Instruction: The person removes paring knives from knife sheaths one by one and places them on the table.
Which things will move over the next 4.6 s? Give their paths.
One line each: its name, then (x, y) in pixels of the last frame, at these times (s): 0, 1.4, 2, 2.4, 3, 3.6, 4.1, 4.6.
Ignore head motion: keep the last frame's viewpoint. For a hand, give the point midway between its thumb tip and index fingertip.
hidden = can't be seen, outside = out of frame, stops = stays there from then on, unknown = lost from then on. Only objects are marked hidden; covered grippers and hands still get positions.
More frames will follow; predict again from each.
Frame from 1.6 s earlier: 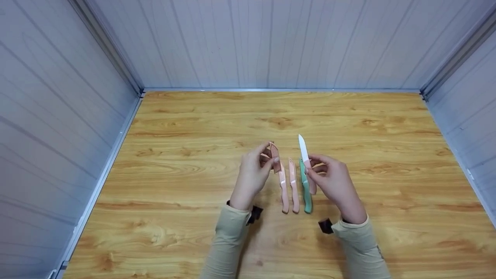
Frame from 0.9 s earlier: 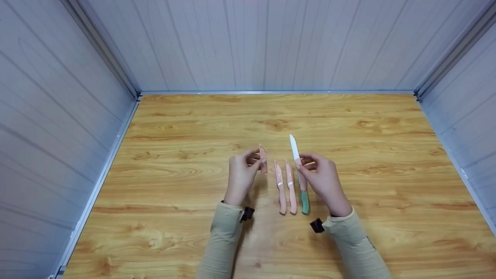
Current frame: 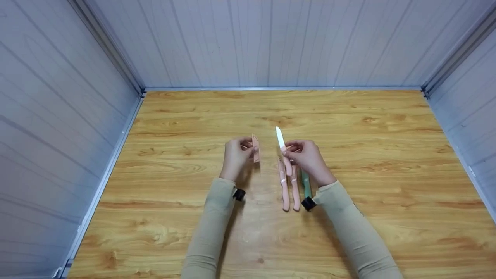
pink-handled paring knife: (284, 150) (266, 142) (262, 144) stops
right hand: (281, 147) (263, 139) (259, 141) stops

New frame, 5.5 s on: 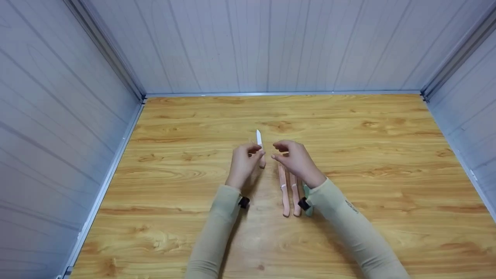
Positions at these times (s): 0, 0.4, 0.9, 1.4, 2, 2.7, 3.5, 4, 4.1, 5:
left hand: (260, 148) (271, 154) (275, 160) (275, 164) (279, 169) (282, 173) stops
right hand: (269, 148) (276, 162) (280, 183) (279, 199) (278, 214) (277, 213) unknown

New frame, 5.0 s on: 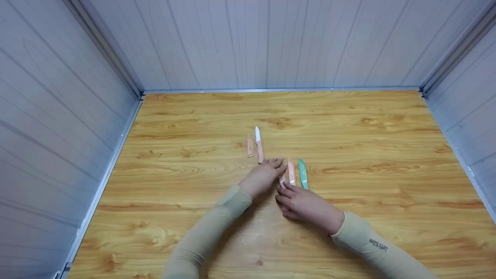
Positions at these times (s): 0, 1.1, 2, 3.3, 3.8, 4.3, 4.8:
pink-handled paring knife: (284, 185) (284, 182) (284, 181) (284, 181) (286, 177) (287, 175) (289, 174)
right hand: (277, 202) (279, 199) (279, 198) (286, 197) (290, 194) (293, 190) (293, 179)

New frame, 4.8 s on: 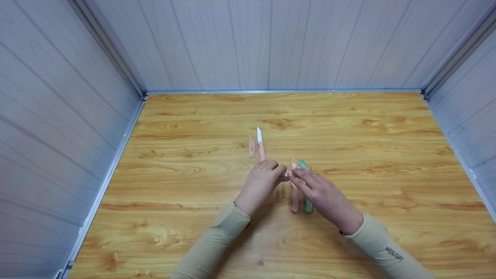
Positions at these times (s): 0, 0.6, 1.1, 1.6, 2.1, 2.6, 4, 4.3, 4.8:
pink-handled paring knife: (290, 174) (291, 173) (293, 169) (296, 162) (298, 157) (300, 156) (302, 158) stops
pink knife sheath: (285, 175) (288, 174) (288, 170) (288, 163) (293, 158) (295, 157) stops
left hand: (284, 175) (288, 173) (290, 170) (288, 162) (292, 155) stops
right hand: (294, 179) (294, 176) (297, 168) (298, 160) (301, 154) (303, 153) (303, 156) stops

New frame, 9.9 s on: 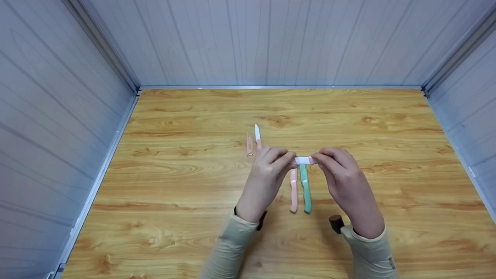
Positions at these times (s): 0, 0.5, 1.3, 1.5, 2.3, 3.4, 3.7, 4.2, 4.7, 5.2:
pink-handled paring knife: (311, 160) (311, 161) (312, 161) (312, 161) (313, 161) (323, 157) stops
pink knife sheath: (295, 160) (295, 161) (295, 161) (294, 161) (294, 161) (285, 158) (285, 158) stops
left hand: (294, 158) (294, 158) (294, 159) (293, 159) (293, 159) (285, 154) stops
right hand: (313, 159) (313, 160) (315, 160) (315, 160) (316, 160) (325, 156) stops

